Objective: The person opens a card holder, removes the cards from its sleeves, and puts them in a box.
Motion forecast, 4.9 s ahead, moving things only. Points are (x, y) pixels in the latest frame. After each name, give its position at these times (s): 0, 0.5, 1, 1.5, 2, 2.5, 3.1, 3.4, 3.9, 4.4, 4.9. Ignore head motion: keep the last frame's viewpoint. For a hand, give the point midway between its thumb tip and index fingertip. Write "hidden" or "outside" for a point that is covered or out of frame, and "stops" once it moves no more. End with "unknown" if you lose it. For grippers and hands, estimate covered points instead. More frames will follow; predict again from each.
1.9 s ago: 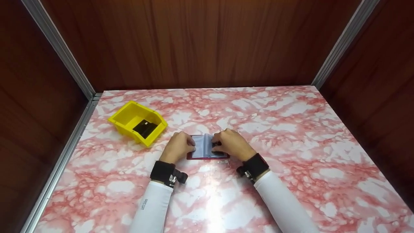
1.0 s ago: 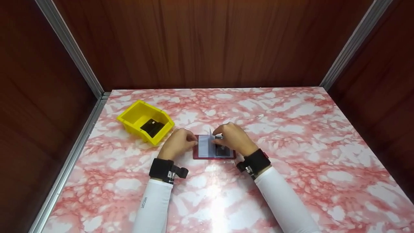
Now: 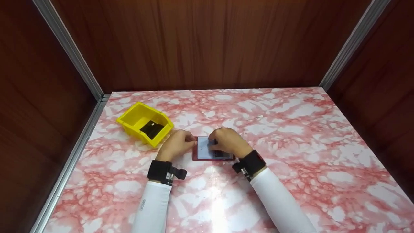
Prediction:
left hand: (200, 140) (206, 139) (215, 142) stops
right hand: (213, 143) (233, 139) (230, 144) stops

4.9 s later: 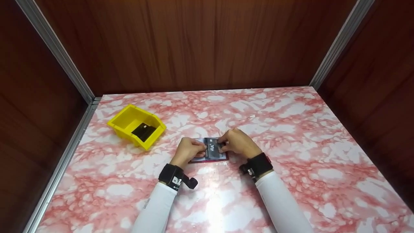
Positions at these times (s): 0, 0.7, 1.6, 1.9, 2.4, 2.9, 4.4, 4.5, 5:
black VIP card: (214, 148) (214, 148) (210, 147) (209, 147) (206, 146) (202, 144) (145, 118) (141, 118) (148, 124)
left hand: (209, 145) (209, 145) (207, 144) (207, 143) (205, 141) (201, 139) (143, 114) (139, 114) (147, 120)

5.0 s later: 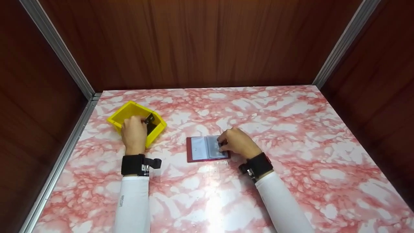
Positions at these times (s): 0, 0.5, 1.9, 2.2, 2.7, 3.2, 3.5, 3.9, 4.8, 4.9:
black VIP card: (148, 121) (152, 125) (145, 131) stops
left hand: (147, 117) (149, 122) (174, 119) (195, 133) (201, 144) stops

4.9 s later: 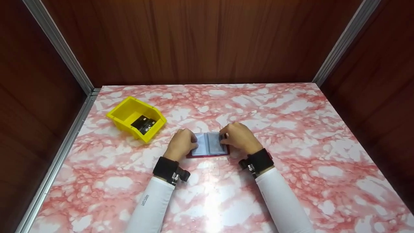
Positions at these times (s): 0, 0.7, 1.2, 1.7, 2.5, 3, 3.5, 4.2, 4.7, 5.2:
left hand: (200, 141) (200, 141) (198, 138) (193, 133) (194, 135) (203, 137) (210, 139) stops
right hand: (222, 138) (213, 144) (218, 136) (208, 145) (207, 149) (222, 137) (224, 142) stops

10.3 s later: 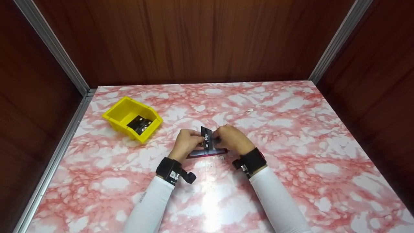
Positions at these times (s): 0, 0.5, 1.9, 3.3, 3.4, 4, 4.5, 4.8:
black VIP card: (207, 138) (206, 137) (186, 119) (147, 120) (148, 121) (148, 120) (146, 123) (146, 123)
left hand: (207, 135) (206, 134) (185, 117) (144, 118) (146, 119) (150, 121) (143, 117) (142, 116)

